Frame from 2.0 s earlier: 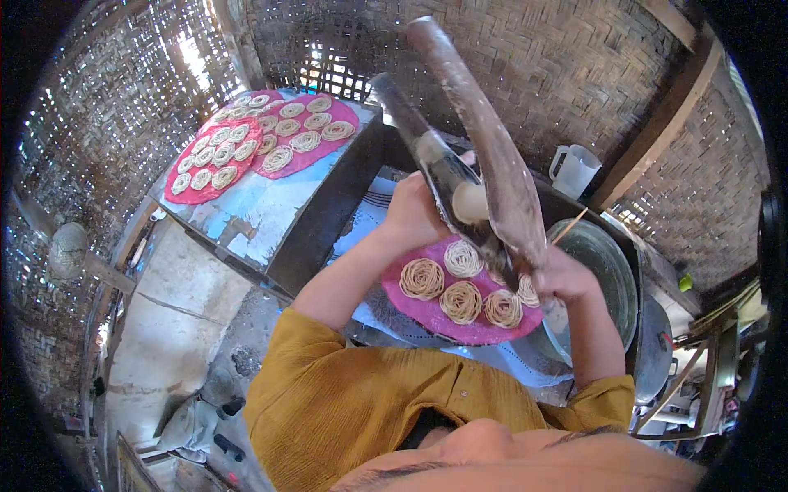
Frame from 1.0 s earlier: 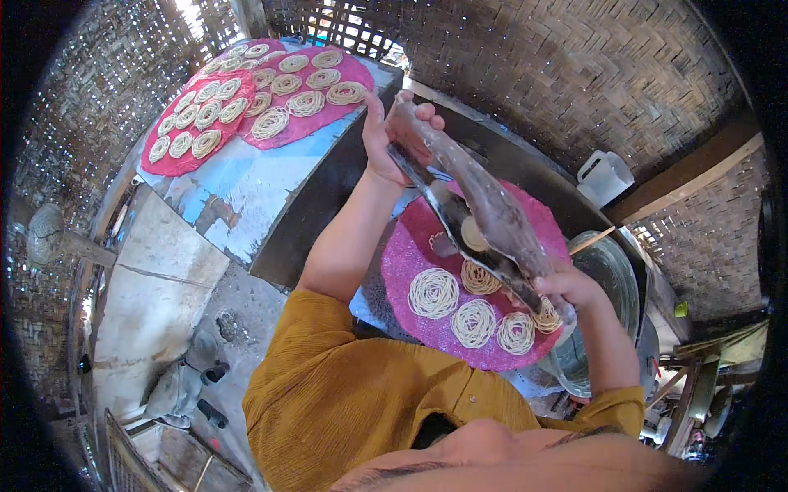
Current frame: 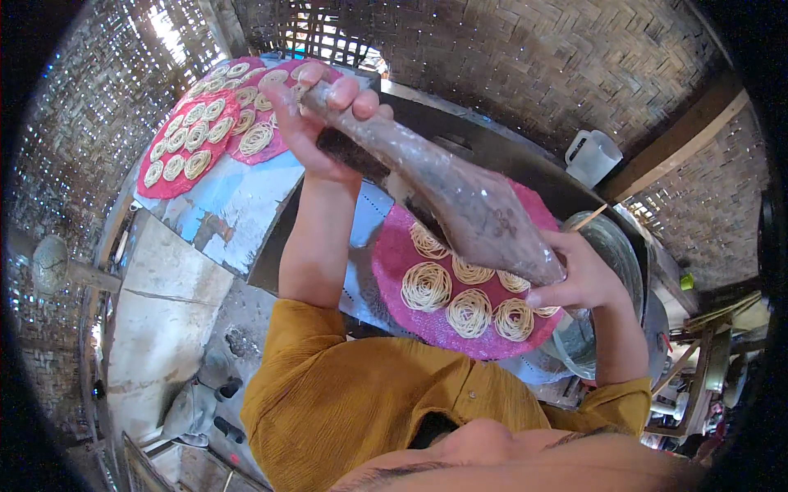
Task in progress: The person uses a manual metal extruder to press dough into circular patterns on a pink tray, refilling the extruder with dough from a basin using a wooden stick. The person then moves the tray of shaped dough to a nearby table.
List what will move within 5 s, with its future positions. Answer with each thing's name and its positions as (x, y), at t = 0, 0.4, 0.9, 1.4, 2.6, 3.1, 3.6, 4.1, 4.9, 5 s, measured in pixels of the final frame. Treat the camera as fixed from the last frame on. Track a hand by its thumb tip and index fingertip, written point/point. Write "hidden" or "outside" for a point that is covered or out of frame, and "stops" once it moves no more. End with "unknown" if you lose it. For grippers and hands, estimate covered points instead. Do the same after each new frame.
extruder plunger with wooden handle: (462, 203) (487, 221) (491, 212) (546, 192) (245, 288) (263, 273) (309, 268) (413, 245) (528, 298) (518, 293)
metal extruder barrel with handles: (412, 197) (438, 210) (453, 207) (509, 174) (288, 289) (307, 283) (355, 284) (382, 232) (490, 308) (482, 299)
round pink tray of dough swirls: (468, 273) (468, 273) (468, 273) (468, 273) (467, 255) (465, 252) (461, 254) (455, 260) stops
left hand: (260, 95)/(298, 86) (339, 96)/(391, 89) (461, 199)/(470, 207) (420, 234)/(420, 195) (284, 260)/(295, 218) (317, 267)/(327, 221) (373, 266)/(374, 223) (435, 260)/(421, 215) (427, 137)/(475, 132) (427, 145)/(463, 134)
right hand: (532, 308)/(513, 240) (544, 318)/(532, 257) (534, 303)/(530, 245) (557, 288)/(550, 239) (556, 264)/(554, 271) (512, 323)/(499, 317) (523, 307)/(519, 298) (505, 385)/(494, 359) (563, 347)/(531, 354) (552, 347)/(529, 358)

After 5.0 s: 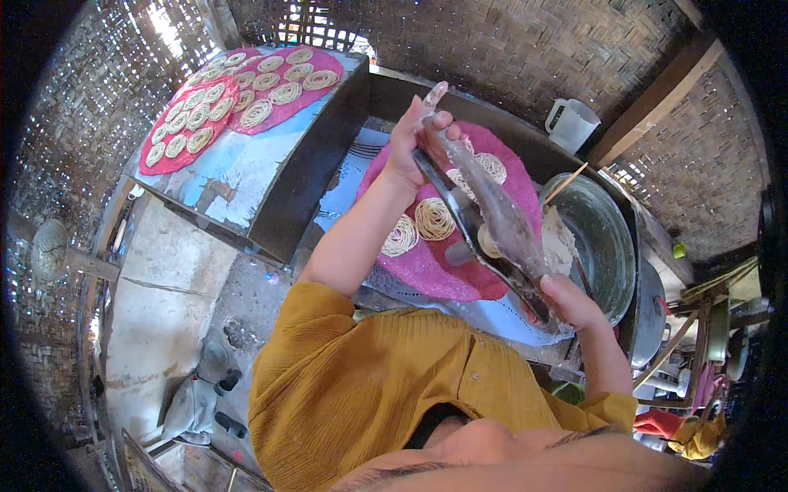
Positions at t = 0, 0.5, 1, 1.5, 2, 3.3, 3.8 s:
extruder plunger with wooden handle: (505, 225) (496, 227) (500, 223) (510, 255) (512, 244) (519, 207) (530, 206)
metal extruder barrel with handles: (472, 234) (462, 232) (458, 214) (472, 233) hidden (497, 215) (498, 194)
left hand: (411, 99)/(441, 89) (395, 93)/(421, 58) (381, 79)/(409, 33) (441, 103)/(498, 104) (493, 230)/(499, 243) (460, 98)/(479, 86) (456, 83)/(479, 64)
right hand: (546, 280)/(525, 300) (549, 312)/(538, 304) (552, 318)/(547, 276) (561, 343)/(560, 309) (554, 328)/(557, 297) (557, 251)/(546, 274) (570, 272)/(561, 267)

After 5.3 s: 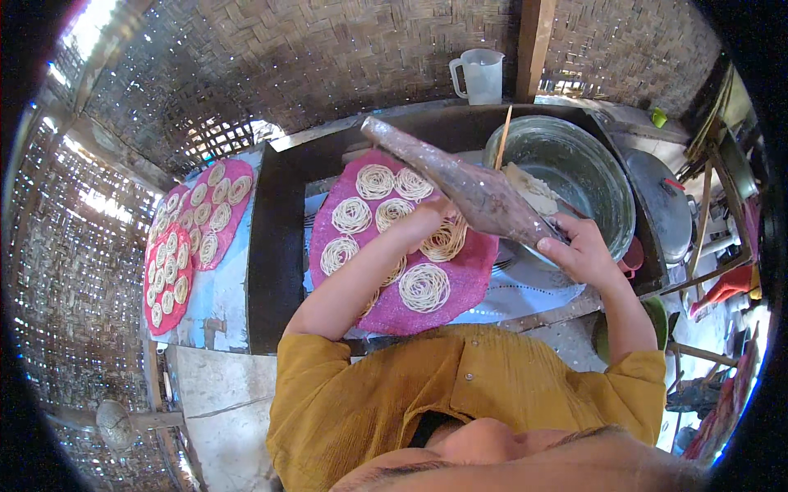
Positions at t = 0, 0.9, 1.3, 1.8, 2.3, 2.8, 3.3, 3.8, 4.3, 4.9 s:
extruder plunger with wooden handle: (480, 194) (466, 133) (546, 296) (669, 195) (457, 184) (510, 298) (509, 282) (502, 281) stops
metal extruder barrel with handles: hidden (443, 150) (514, 222) (410, 203) (333, 293) (413, 344) (436, 317) (429, 312) (435, 310) (444, 277)
flat wooden dough stick: (569, 208) (569, 208) (569, 208) (569, 208) (566, 200) (564, 192) (561, 183) (550, 178) (541, 202) (555, 222)
left hand: (457, 201)/(465, 207) (473, 159)/(445, 141) (500, 223)/(496, 206) (452, 203)/(439, 191) (379, 268)/(344, 213) (416, 350)/(408, 315) (417, 343)/(408, 313) (414, 336)/(404, 309) (423, 320)/(416, 295) (462, 267)/(457, 251)
right hand: (540, 245)/(544, 234) (514, 197)/(521, 169) (517, 271)/(499, 245) (713, 153)/(719, 125) (530, 194)/(531, 156) (552, 215)/(549, 199) (571, 190)/(571, 187) (539, 180)/(538, 179) (531, 206)/(529, 203) (575, 228)/(567, 220)

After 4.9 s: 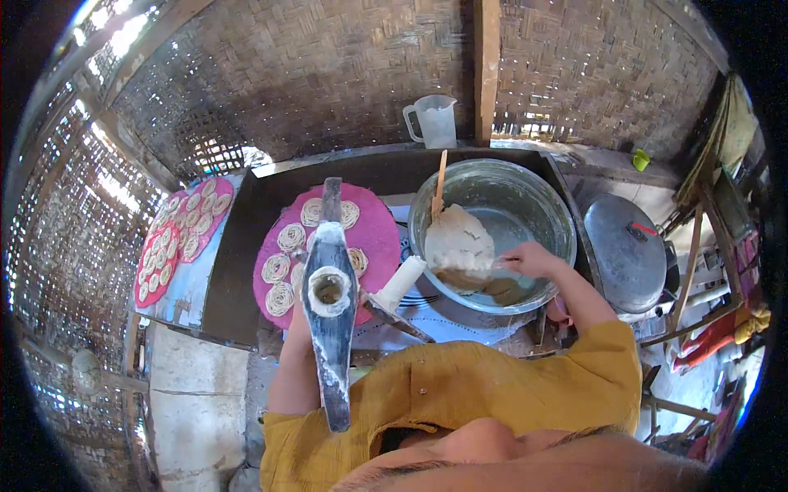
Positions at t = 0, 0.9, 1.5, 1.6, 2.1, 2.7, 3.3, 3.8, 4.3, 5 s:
extruder plunger with wooden handle: (384, 303) (394, 278) (405, 292) (410, 292) (407, 282) (402, 292) (396, 278) (416, 265) (426, 269) (410, 273)
metal extruder barrel with handles: (329, 292) (408, 250) (425, 245) (430, 246) (378, 239) (416, 251) (362, 230) (377, 217) (394, 219) (374, 219)
flat wooden dough stick: (486, 262) (478, 240) (481, 218) (488, 219) (455, 209) (460, 230) (467, 195) (463, 222) (448, 217) (455, 212)
left hand: (342, 285)/(347, 273) (406, 247)/(399, 231) (410, 248)/(402, 232) (414, 248)/(407, 231) (389, 232)/(386, 212) (405, 252)/(401, 233) (373, 229)/(370, 215) (369, 209)/(380, 204) (394, 220)/(387, 207) (386, 209)/(389, 197)
right hand: (507, 270)/(501, 261) (453, 253)/(434, 238) (487, 225)/(484, 217) (470, 238)/(465, 230) (498, 206)/(500, 191) (484, 219)/(496, 212) (504, 194)/(503, 183) (483, 233)/(488, 221) (471, 226)/(479, 213) (480, 223)/(479, 215)

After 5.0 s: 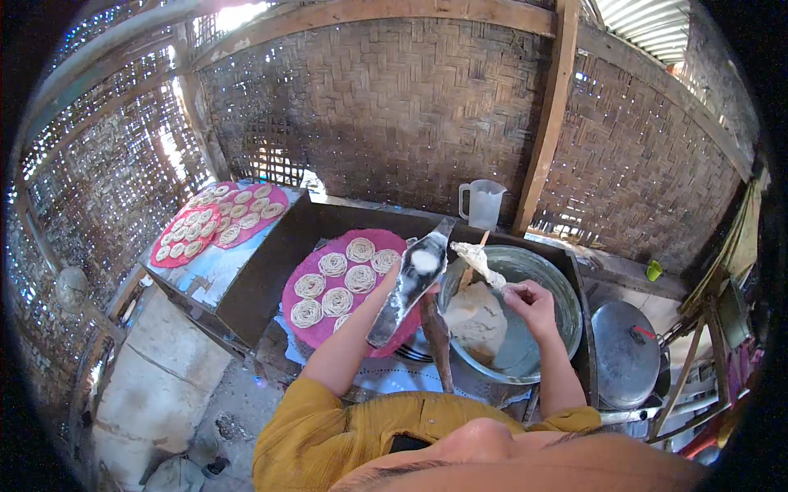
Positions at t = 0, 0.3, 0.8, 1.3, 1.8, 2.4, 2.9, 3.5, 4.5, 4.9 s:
extruder plunger with wooden handle: (435, 326) (433, 326) (431, 310) (428, 313) (419, 265) (388, 246) (367, 208) (381, 202) (376, 197) (390, 217)
metal extruder barrel with handles: (419, 271) (419, 271) (370, 247) (355, 240) (378, 284) (387, 276) (363, 265) (390, 234) (380, 219) (377, 234)
flat wooden dough stick: (495, 279) (484, 287) (521, 339) (521, 347) stops
left hand: (431, 265)/(436, 257) (438, 288)/(440, 265) (399, 270)/(403, 259) (370, 263)/(380, 247) (402, 313)/(399, 267) (407, 301)/(403, 272) (315, 224)/(369, 148) (369, 181)/(383, 176) (333, 175)/(350, 183) (313, 178)/(328, 188)
right hand: (508, 297)/(508, 290) (493, 305)/(495, 297) (505, 333)/(515, 330) (483, 298)/(429, 324) (458, 315)/(477, 247) (415, 331)/(425, 267) (478, 334)/(435, 329) (491, 270)/(469, 283) (489, 285)/(475, 270) (470, 297)/(456, 273)

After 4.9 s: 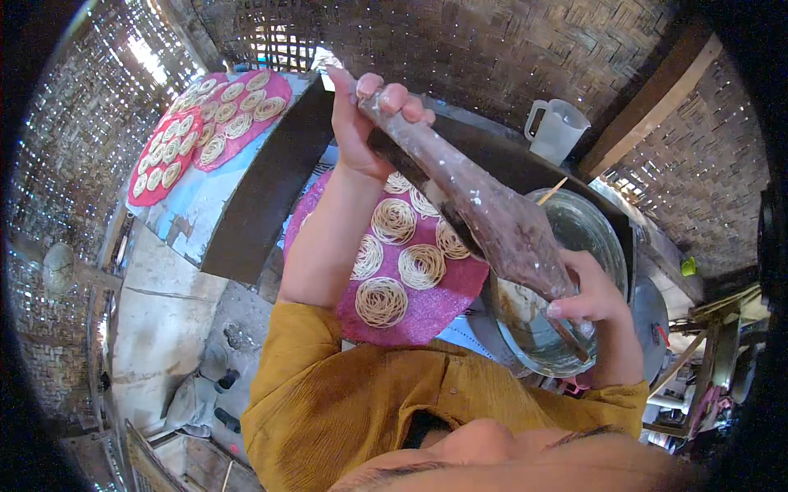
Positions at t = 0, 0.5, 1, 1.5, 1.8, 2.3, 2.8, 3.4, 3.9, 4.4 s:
extruder plunger with wooden handle: (495, 215) (523, 240) (561, 229) (633, 312) (541, 390) (484, 390) (415, 370) (360, 382) (360, 382) hidden
metal extruder barrel with handles: (449, 215) (473, 225) (502, 205) (569, 274) (512, 377) (464, 383) (406, 364) (378, 369) (378, 369) hidden
round pink tray of dough swirls: (388, 248) (388, 248) (388, 248) (388, 248) (388, 248) (384, 236) (390, 236) (398, 232) (405, 233) (274, 196)
left hand: (322, 77)/(352, 99) (469, 149)/(494, 171) (474, 206)/(476, 204) (436, 208)/(433, 166) (340, 188)/(318, 162) (263, 214)/(274, 216) (301, 239)/(302, 223) (309, 238)/(311, 223) (320, 239)/(322, 220) (198, 198)/(203, 178)
right hand: (553, 315)/(534, 255) (561, 324)/(546, 275) (554, 307)/(548, 259) (592, 356)/(568, 312) (562, 419)/(550, 379) (504, 402)/(506, 373) (463, 367)/(478, 336) (489, 202)/(492, 197) (497, 203)/(494, 189) (388, 134)/(376, 108)

